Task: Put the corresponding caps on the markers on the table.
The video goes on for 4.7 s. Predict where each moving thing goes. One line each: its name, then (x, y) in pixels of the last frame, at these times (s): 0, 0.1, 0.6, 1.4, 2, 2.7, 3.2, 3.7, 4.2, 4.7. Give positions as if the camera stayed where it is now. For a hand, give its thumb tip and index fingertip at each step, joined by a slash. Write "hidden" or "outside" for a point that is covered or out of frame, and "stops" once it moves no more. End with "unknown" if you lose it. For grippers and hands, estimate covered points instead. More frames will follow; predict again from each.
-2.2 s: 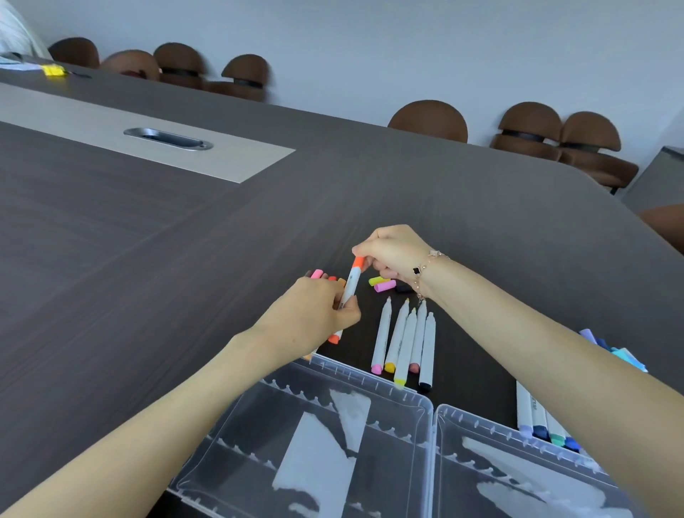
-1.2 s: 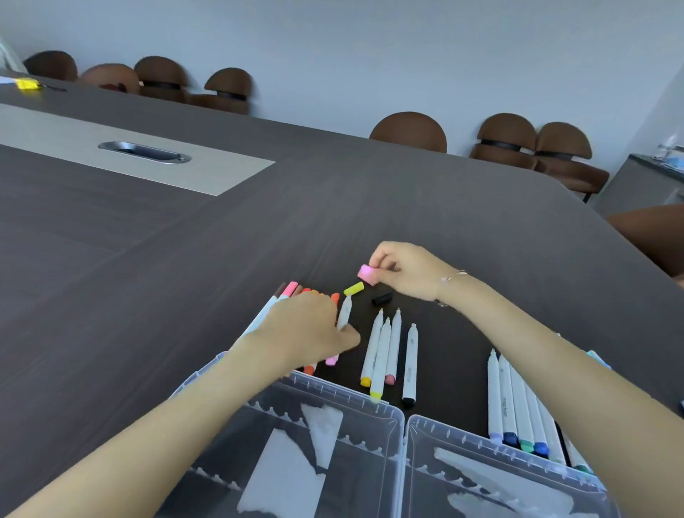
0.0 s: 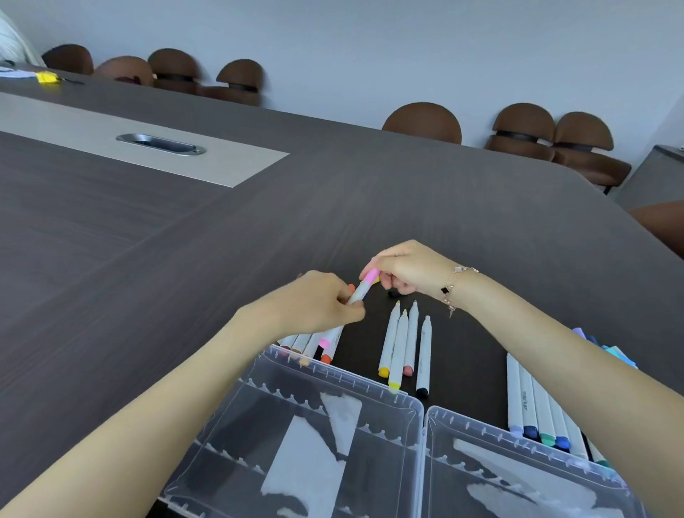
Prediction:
pink marker: (349, 307) (335, 309) (332, 326) (327, 356) stops
pink cap: (371, 276) (350, 282) (353, 291) stops
golden yellow marker: (389, 340) (389, 340) (393, 328) (364, 292) (373, 301) (373, 299) (349, 307) hidden hidden hidden
golden yellow cap: (398, 269) (398, 269) (398, 268) (396, 269) (395, 273) (386, 271) (357, 281) (347, 286) stops
lemon yellow marker: (400, 349) (400, 349) (400, 349) (400, 349) (400, 349) (400, 349) (400, 349) (400, 349) (381, 313) (378, 306)
lemon yellow cap: (369, 282) (369, 282) (369, 282) (369, 282) (369, 282) (369, 282) (369, 282) (372, 282) (395, 272) (387, 280)
left hand: (362, 302)/(331, 311) (346, 301)/(313, 309) (399, 330)/(372, 333) (368, 295)/(342, 305) (377, 307)/(351, 322) (379, 300)/(351, 321) (351, 300)/(326, 310) (412, 329)/(383, 335) (384, 314)/(358, 329) (381, 308)/(359, 322)
right hand: (380, 264)/(364, 278) (396, 248)/(383, 259) (402, 271)/(387, 272) (397, 269)/(390, 270) (394, 260)/(388, 266) (382, 260)/(373, 267) (397, 241)/(387, 249) (369, 282)/(373, 282) (390, 263)/(384, 265) (383, 269)/(381, 275)

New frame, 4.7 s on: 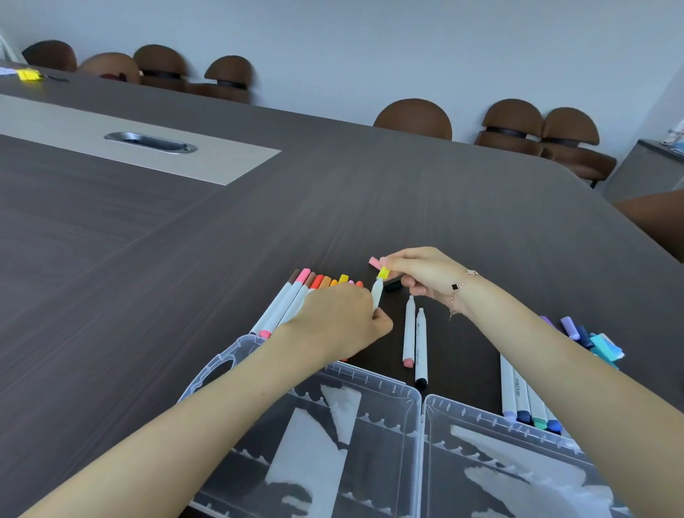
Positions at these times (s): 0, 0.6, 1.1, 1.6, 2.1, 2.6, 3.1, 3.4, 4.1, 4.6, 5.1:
lemon yellow marker: (375, 299) (368, 303) (329, 343) (338, 302) stops
lemon yellow cap: (384, 273) (378, 275) (357, 276) (338, 277) stops
salmon pink marker: (409, 332) (409, 332) (409, 332) (408, 315) (368, 317) (372, 309) (368, 300) (390, 303) (371, 342) (363, 348) (354, 354)
salmon pink cap: (375, 263) (375, 263) (375, 263) (395, 261) (394, 271) (390, 261) (376, 264) (393, 265) (393, 299) hidden hidden
black marker: (421, 348) (421, 348) (421, 348) (421, 348) (421, 348) (421, 348) (421, 348) (421, 348) (421, 348) (404, 322) (399, 315)
black cap: (393, 286) (393, 286) (393, 286) (393, 286) (393, 286) (393, 286) (393, 286) (397, 283) (406, 276) (436, 273) (422, 281)
left hand: (378, 300)/(357, 315) (374, 295)/(356, 312) (366, 280)/(338, 300) (411, 327)/(395, 339) (374, 320)/(350, 340) (377, 311)/(355, 328) (372, 301)/(351, 318) (399, 289)/(379, 310) (402, 294)/(368, 310) (418, 321)/(389, 331) (412, 314)/(384, 328)
right hand: (379, 262)/(377, 269) (375, 264)/(380, 270) (393, 259)/(388, 256) (390, 259)/(411, 268) (394, 272)/(392, 276) (394, 253)/(384, 264) (377, 259)/(372, 273) (392, 259)/(388, 272) (407, 276)/(399, 275) (434, 258)/(429, 273) (421, 264)/(418, 282)

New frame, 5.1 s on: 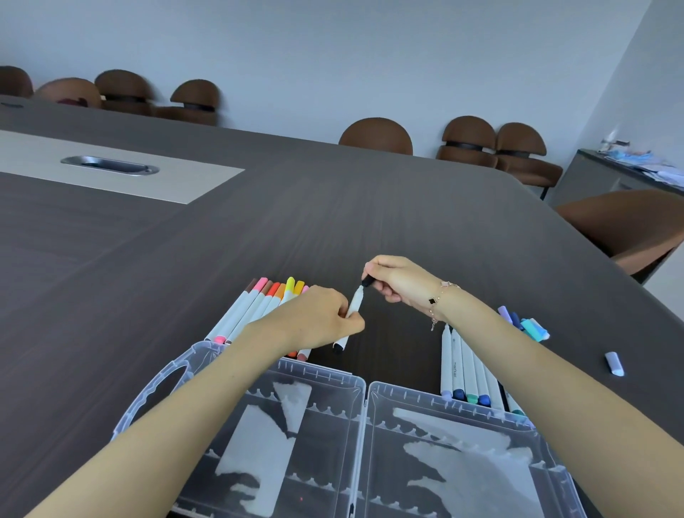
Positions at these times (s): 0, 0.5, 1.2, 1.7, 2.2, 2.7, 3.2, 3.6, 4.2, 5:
black marker: (351, 315) (351, 309) (347, 311) (350, 318) (348, 324) (348, 314) (344, 318) (347, 344) (353, 345) (353, 345)
black cap: (368, 281) (374, 271) (386, 277) (369, 283) (365, 291) (362, 289) (349, 291) (352, 301) stops
left hand: (359, 312)/(332, 325) (361, 307)/(334, 319) (357, 306)/(328, 318) (359, 314)/(332, 326) (358, 319)/(332, 331) (350, 309)/(333, 327) (348, 305)/(331, 312) (363, 302)/(335, 315) (446, 295)/(433, 303) (464, 322)/(462, 320)
right hand: (368, 266)/(365, 283) (378, 266)/(370, 270) (382, 269)/(372, 273) (370, 270)/(369, 278) (363, 279)/(366, 289) (365, 277)/(363, 283) (451, 277)/(439, 282) (540, 315)/(525, 323) (591, 377)/(599, 394) (565, 375)/(580, 391)

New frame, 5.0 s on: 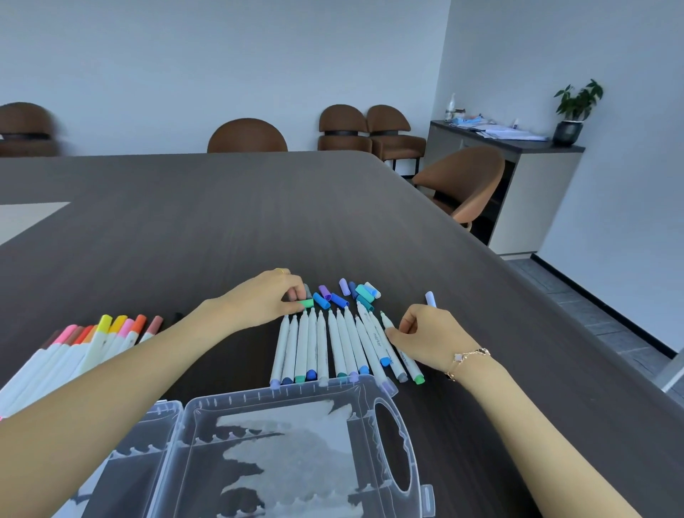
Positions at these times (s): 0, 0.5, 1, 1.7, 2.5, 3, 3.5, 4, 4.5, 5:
light green marker: (402, 348) (411, 338) (399, 326) (414, 333) (425, 327) (414, 332) (427, 347) (443, 364) stops
light green cap: (306, 303) (333, 298) (366, 288) (376, 295) (408, 292) (402, 308) (411, 309) stops
gray marker: (388, 348) (388, 348) (388, 348) (388, 348) (388, 348) (388, 348) (392, 329) (405, 330) stops
gray cap: (307, 290) (307, 290) (307, 290) (307, 290) (307, 290) (307, 290) (309, 293) (318, 292) (318, 292) (342, 270)
left hand: (305, 304)/(305, 302) (331, 299)/(336, 296) (362, 291)/(375, 283) (372, 300)/(382, 294) (412, 274)/(409, 268) (352, 277)/(357, 275) (311, 274)/(300, 285) (307, 281)/(312, 288) (326, 285)/(315, 294) (342, 268)/(346, 264)
right hand: (388, 325)/(401, 334) (397, 319)/(407, 326) (389, 315)/(391, 315) (394, 310)/(391, 314) (414, 298)/(402, 309) (390, 316)/(403, 310) (385, 323)/(400, 325) (398, 316)/(401, 331) (395, 317)/(399, 328) (389, 314)/(388, 313)

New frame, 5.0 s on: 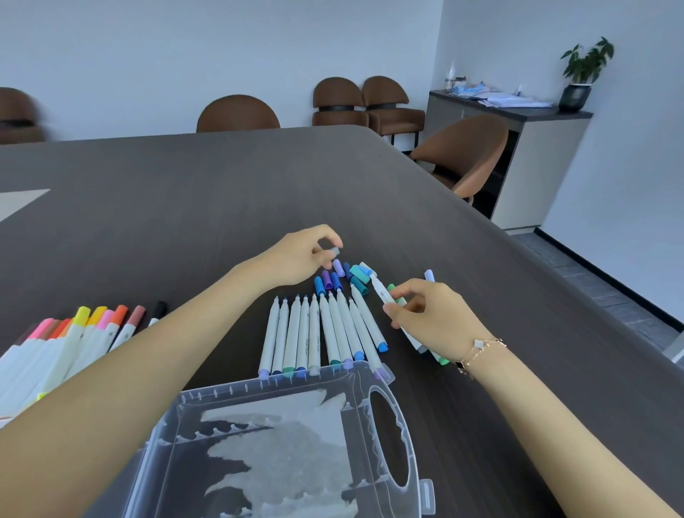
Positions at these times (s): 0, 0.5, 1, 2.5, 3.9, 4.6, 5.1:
gray marker: (397, 313) (395, 305) (396, 303) (397, 313) (441, 361) stops
gray cap: (333, 252) (367, 261) (363, 263) (387, 292) hidden hidden hidden
blue marker: (369, 318) (369, 318) (369, 318) (369, 318) (395, 312) (385, 307) (388, 313)
blue cap: (320, 285) (320, 285) (320, 285) (320, 285) (319, 280) (352, 271) (355, 270)
left hand: (334, 250)/(339, 245) (364, 251)/(366, 259) (360, 250)/(367, 259) (325, 242)/(333, 254) (333, 263)/(318, 269) (358, 256)/(352, 273) (357, 251)/(352, 269)
right hand: (384, 297)/(384, 296) (388, 292)/(381, 289) (389, 291)/(380, 289) (391, 308)/(399, 293) (396, 313)/(391, 315) (382, 305)/(375, 308) (386, 311)/(378, 316)

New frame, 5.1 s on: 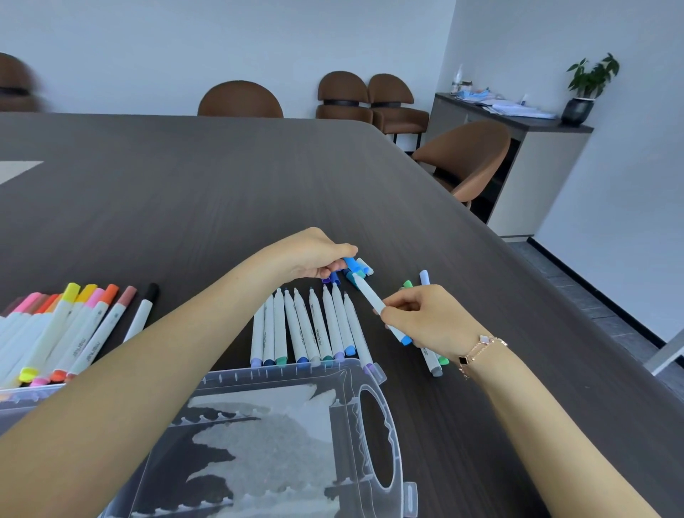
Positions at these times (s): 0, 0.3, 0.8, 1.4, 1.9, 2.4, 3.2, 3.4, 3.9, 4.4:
blue marker: (382, 309) (381, 308) (381, 309) (385, 306) (404, 331) (424, 358) (424, 358) hidden hidden hidden
blue cap: (352, 264) (344, 258) (351, 270) (366, 274) (383, 288) stops
purple marker: (358, 330) (358, 330) (358, 330) (358, 330) (359, 329) (375, 315) (370, 314) (370, 316) (368, 315) (375, 318)
purple cap: (324, 273) (324, 273) hidden hidden (324, 273) (327, 278) (340, 268) (336, 267) (349, 268) (361, 278)
left hand: (354, 246)/(348, 263) (346, 238)/(340, 253) (356, 253)/(348, 270) (365, 257)/(358, 279) (321, 256)/(314, 267) (329, 265)/(325, 274) (343, 260)/(346, 261) (338, 253)/(340, 253) (352, 255)/(352, 254) (367, 262)/(364, 266)
right hand: (380, 307)/(371, 312) (379, 304)/(372, 308) (379, 306)/(371, 310) (385, 296)/(383, 312) (356, 318)/(367, 318) (373, 313)/(379, 325) (359, 300)/(358, 295) (359, 301)/(358, 296) (359, 302)/(357, 296) (368, 299)/(361, 306)

